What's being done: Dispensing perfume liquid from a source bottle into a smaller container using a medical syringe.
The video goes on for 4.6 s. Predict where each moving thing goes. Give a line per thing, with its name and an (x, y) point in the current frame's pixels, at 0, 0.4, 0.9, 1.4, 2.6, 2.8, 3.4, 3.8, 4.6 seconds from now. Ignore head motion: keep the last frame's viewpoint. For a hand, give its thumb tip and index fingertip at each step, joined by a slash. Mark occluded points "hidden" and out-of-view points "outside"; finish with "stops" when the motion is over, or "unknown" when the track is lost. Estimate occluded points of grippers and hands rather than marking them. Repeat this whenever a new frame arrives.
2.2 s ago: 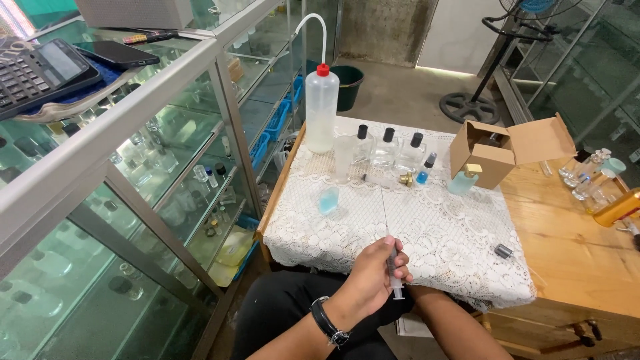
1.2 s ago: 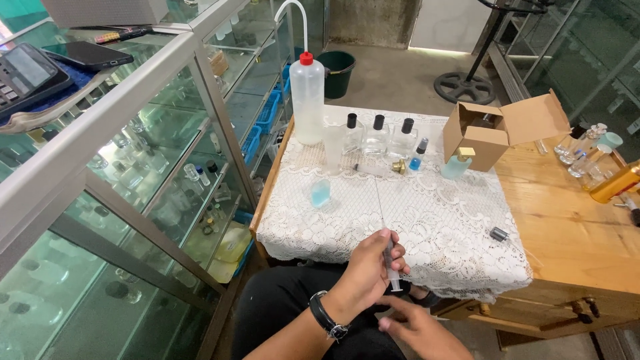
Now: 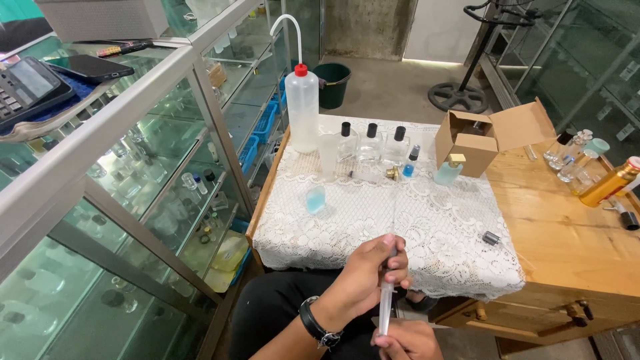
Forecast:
clear syringe with long needle: (388, 278) (383, 267) (394, 264) (393, 266) (393, 174) (391, 178) (388, 183) (387, 187) (384, 187)
small clear container of blue perfume: (315, 200) (315, 200) (315, 200) (315, 200) (321, 195) (321, 205) (321, 213) stops
left hand: (394, 234)/(402, 251) (386, 227)/(394, 245) (400, 237)/(406, 259) (395, 240)/(408, 258) (334, 190)/(324, 186) (326, 204)/(325, 191) (320, 218)/(324, 201) stops
right hand: (380, 338)/(375, 346) (376, 321)/(368, 324) (384, 304)/(384, 317) (382, 289)/(384, 298) (406, 168)/(392, 166) (406, 171)/(392, 170) (402, 177)/(387, 176) (400, 179)/(386, 179) (406, 177)/(383, 180)

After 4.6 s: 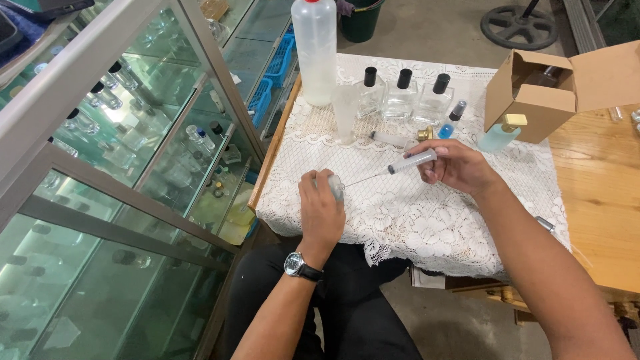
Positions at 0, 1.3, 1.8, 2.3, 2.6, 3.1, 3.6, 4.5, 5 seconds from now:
clear syringe with long needle: (409, 162) (404, 167) (399, 169) (401, 171) (403, 174) stops
left hand: (334, 195)/(332, 176) (348, 202)/(344, 175) stops
right hand: (438, 151)/(408, 152) (430, 146)/(427, 149) (422, 155)/(418, 154) (424, 155)/(421, 158) (430, 163)/(425, 162) (442, 165)/(431, 167) (451, 170)/(434, 170) (451, 161)/(428, 165) (437, 161)/(405, 167)

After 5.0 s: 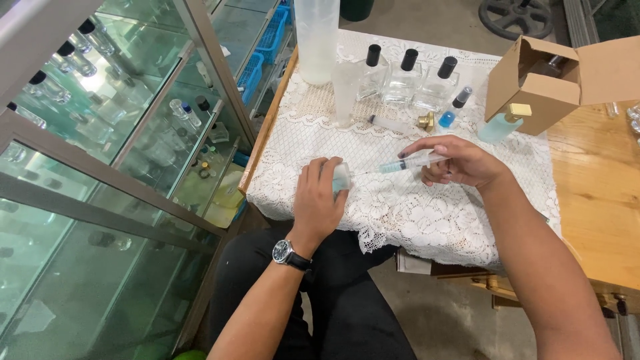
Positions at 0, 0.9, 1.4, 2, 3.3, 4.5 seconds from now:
clear syringe with long needle: (406, 164) (414, 160) (418, 154) (431, 147) (424, 156) (422, 162)
left hand: (345, 187)/(341, 160) (348, 186)/(342, 161) (348, 186)/(342, 161) (348, 187)/(342, 161) (358, 181)/(339, 157) (356, 185)/(339, 162)
right hand: (441, 149)/(405, 154) (471, 127)/(423, 158) (487, 115)/(426, 139) (499, 112)/(446, 134) (471, 143)/(444, 153) (463, 155)/(433, 156)

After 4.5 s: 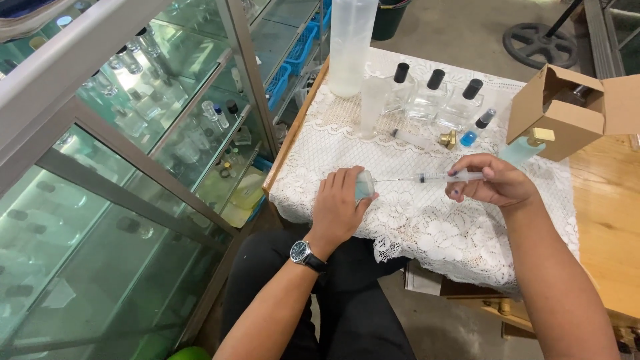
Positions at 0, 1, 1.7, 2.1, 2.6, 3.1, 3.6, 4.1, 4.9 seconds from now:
clear syringe with long needle: (443, 178) (457, 173) (459, 168) (449, 174) (448, 181) (447, 180) (448, 174) (448, 164) (445, 166)
right hand: (484, 174)/(455, 173) (504, 171)/(461, 170) (501, 153)/(475, 161) (490, 166)/(463, 171) (496, 180)/(465, 181) (494, 175)/(460, 178) (494, 162)/(455, 168) (496, 151)/(451, 151) (491, 146)/(449, 152)

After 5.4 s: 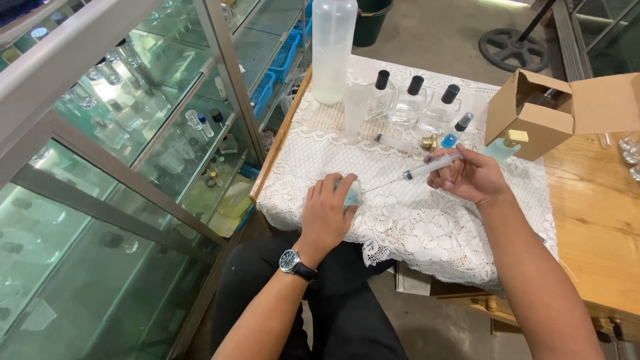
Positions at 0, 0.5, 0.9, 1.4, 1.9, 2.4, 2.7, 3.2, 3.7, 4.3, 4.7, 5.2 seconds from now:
clear syringe with long needle: (427, 168) (425, 168) (425, 174) (427, 175) (427, 177) (427, 177) (427, 177) (428, 177) (430, 179) (433, 181) (434, 180) (440, 170)
right hand: (462, 147)/(429, 154) (459, 147)/(430, 155) (459, 154)/(429, 159) (465, 162)/(428, 166) (466, 164)/(428, 166) (466, 165)/(428, 166) (465, 166)/(427, 167) (466, 167)/(428, 168) (472, 171)/(430, 173) (476, 173)/(433, 175) (479, 175)/(433, 176) (483, 155)/(435, 159)

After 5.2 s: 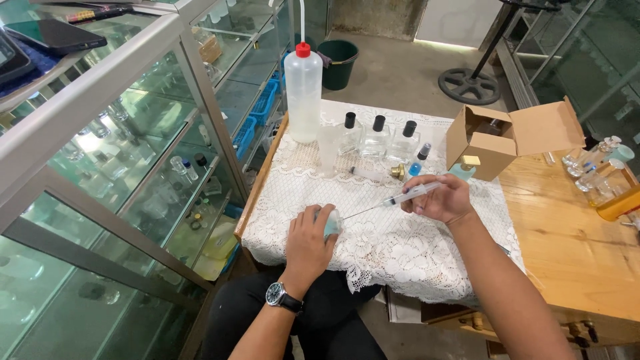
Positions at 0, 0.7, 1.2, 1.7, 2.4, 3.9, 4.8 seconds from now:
clear syringe with long needle: (407, 195) (398, 198) (398, 195) (404, 202) (394, 198) (402, 200) (393, 198)
right hand: (441, 179)/(401, 186) (428, 182)/(401, 185) (426, 176)/(402, 183) (436, 195)/(404, 197) (424, 178)/(398, 187) (441, 189)/(398, 191) (419, 176)/(397, 185)

